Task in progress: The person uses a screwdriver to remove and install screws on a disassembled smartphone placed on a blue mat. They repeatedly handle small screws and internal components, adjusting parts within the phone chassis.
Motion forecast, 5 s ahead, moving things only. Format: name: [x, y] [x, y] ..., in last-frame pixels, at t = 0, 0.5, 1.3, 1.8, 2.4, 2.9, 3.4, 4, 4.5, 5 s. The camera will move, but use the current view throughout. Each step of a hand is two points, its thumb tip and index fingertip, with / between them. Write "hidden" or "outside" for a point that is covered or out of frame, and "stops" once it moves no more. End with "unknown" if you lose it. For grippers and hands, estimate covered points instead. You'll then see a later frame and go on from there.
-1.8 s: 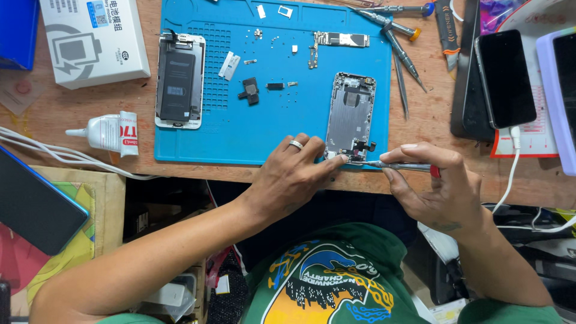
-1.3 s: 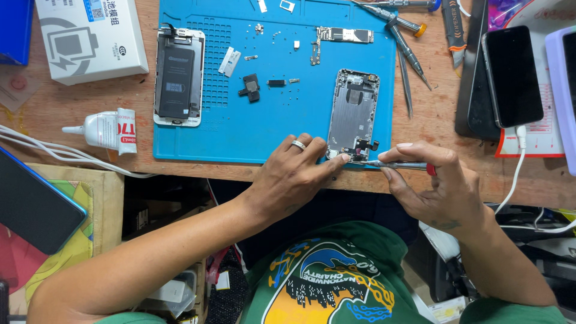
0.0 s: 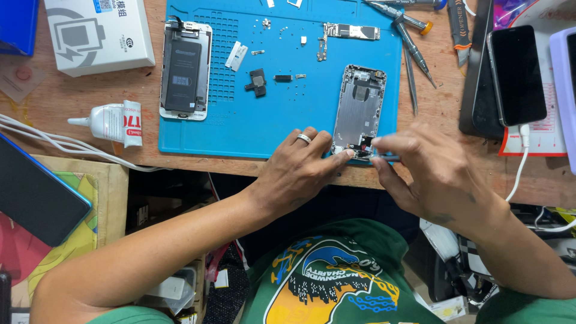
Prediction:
silver precision screwdriver with red cap: [392, 158] [394, 158] [338, 92] [343, 86] [363, 95] [362, 95] [361, 97] [362, 96] [363, 97] [372, 95]
left hand: [333, 167]/[349, 149] [336, 166]/[350, 150] [329, 165]/[340, 146] [330, 162]/[334, 143] [309, 120]/[298, 115] [306, 120]/[300, 120] [305, 119]/[299, 120] [306, 121]/[300, 122] [308, 122]/[301, 121] [309, 125]/[300, 118]
right hand: [373, 164]/[388, 146] [371, 163]/[387, 142] [328, 101]/[344, 75] [334, 89]/[355, 67] [359, 98]/[383, 72] [356, 98]/[380, 72] [355, 100]/[379, 74] [357, 98]/[380, 73] [356, 99]/[380, 73] [368, 93]/[395, 70]

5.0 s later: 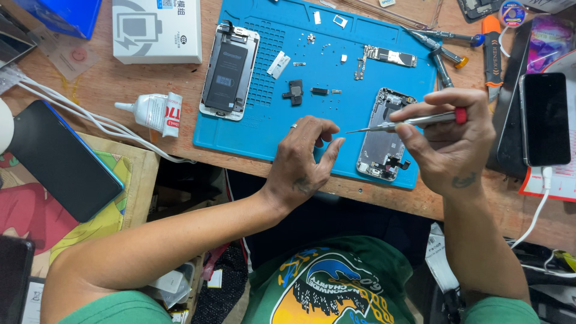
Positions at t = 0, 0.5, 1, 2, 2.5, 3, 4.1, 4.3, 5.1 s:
silver precision screwdriver with red cap: [408, 123] [423, 172] [416, 173] [414, 172] [408, 174] [406, 178] [400, 182] [439, 162] [375, 107]
left hand: [342, 143]/[334, 135] [355, 177]/[369, 158] [355, 175]/[367, 160] [355, 178]/[372, 160] [356, 182]/[372, 168] [359, 181]/[370, 168] [354, 179]/[369, 161] [353, 177]/[362, 158] [355, 170]/[358, 157]
right hand: [404, 121]/[434, 103] [411, 175]/[439, 151] [406, 177]/[431, 154] [400, 176]/[421, 151] [394, 185]/[405, 155] [386, 182]/[401, 156] [384, 188]/[403, 169] [417, 166]/[454, 138] [364, 112]/[388, 90]

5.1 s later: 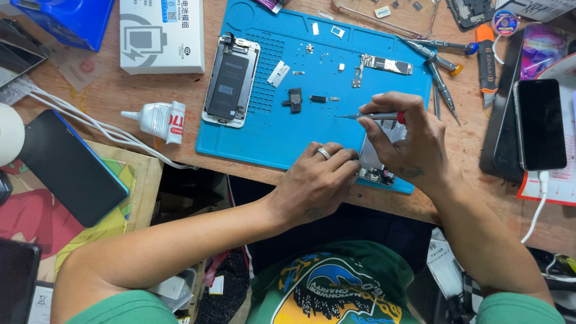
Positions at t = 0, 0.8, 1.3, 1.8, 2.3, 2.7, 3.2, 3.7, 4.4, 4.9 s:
silver precision screwdriver with red cap: [371, 116] [376, 115] [381, 116] [388, 116] [447, 173] [435, 179] [430, 181] [434, 180] [431, 178] [426, 176]
left hand: [353, 178]/[356, 165] [337, 173]/[350, 162] [333, 141]/[331, 132] [328, 130]/[329, 122] [357, 182]/[364, 163] [367, 184]/[374, 174] [361, 186]/[376, 174] [361, 186]/[373, 175] [370, 185]/[373, 176] [368, 185]/[374, 175]
right hand: [361, 122]/[383, 100] [365, 120]/[388, 97] [371, 119]/[396, 95] [378, 118]/[407, 95] [440, 174]/[476, 156] [433, 176]/[461, 164] [432, 175]/[456, 164] [433, 176]/[458, 163] [431, 174]/[455, 161] [425, 171]/[448, 154]

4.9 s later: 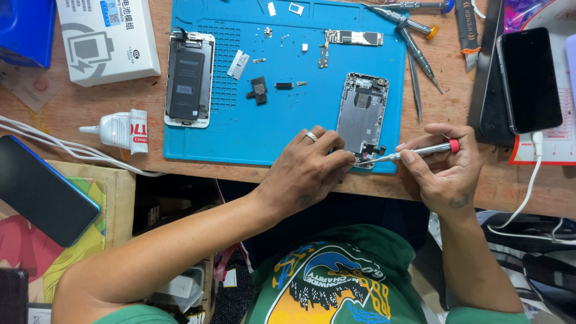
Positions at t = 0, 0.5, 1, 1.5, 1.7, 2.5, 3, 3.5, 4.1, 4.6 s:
silver precision screwdriver with red cap: [409, 154] [408, 153] [408, 161] [380, 169] [382, 176] [376, 174] [377, 120] [332, 99] [360, 106] [356, 108]
left hand: [345, 172]/[349, 161] [346, 171]/[350, 161] [346, 172]/[350, 162] [342, 174]/[347, 165] [343, 175]/[347, 165] [343, 175]/[346, 166] [334, 172]/[337, 155] [330, 167]/[330, 161] [306, 121]/[298, 110] [305, 122]/[300, 117]
right hand: [408, 149]/[430, 128] [408, 147]/[429, 128] [397, 161]/[427, 135] [357, 180]/[369, 151] [360, 176]/[370, 155] [362, 181]/[369, 166] [357, 126]/[387, 102] [323, 106]/[345, 85] [352, 112]/[380, 85] [348, 116]/[375, 87]

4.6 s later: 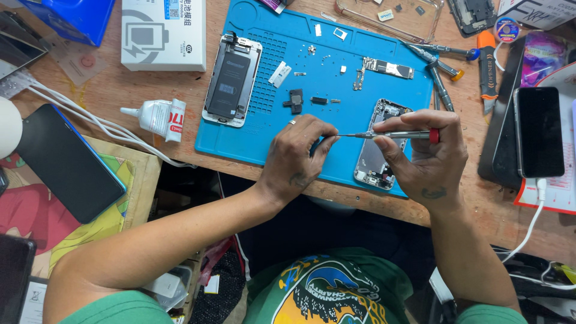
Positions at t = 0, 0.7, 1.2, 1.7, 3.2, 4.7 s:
silver precision screwdriver with red cap: [389, 135] [391, 133] [392, 135] [425, 155] [411, 177] [393, 184]
left hand: [336, 141]/[333, 136] [337, 141]/[333, 136] [339, 142]/[333, 138] [336, 151]/[333, 144] [348, 176]/[351, 157] [352, 176]/[357, 158]
right hand: [380, 142]/[409, 119] [382, 139]/[411, 117] [383, 140]/[414, 119] [419, 156]/[459, 134] [396, 170]/[432, 154] [387, 188]/[395, 174]

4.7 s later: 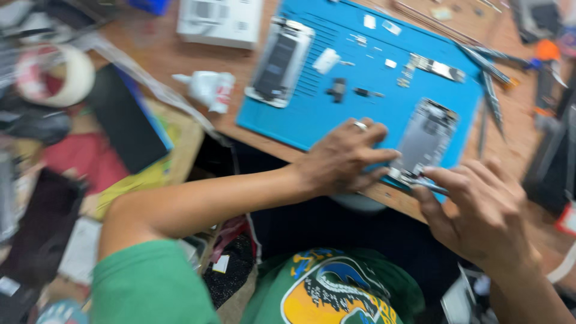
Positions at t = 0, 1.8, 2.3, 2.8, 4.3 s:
left hand: [384, 173]/[393, 155] [386, 171]/[385, 151] [384, 174]/[384, 152] [384, 166]/[386, 145] [385, 164]/[389, 142]

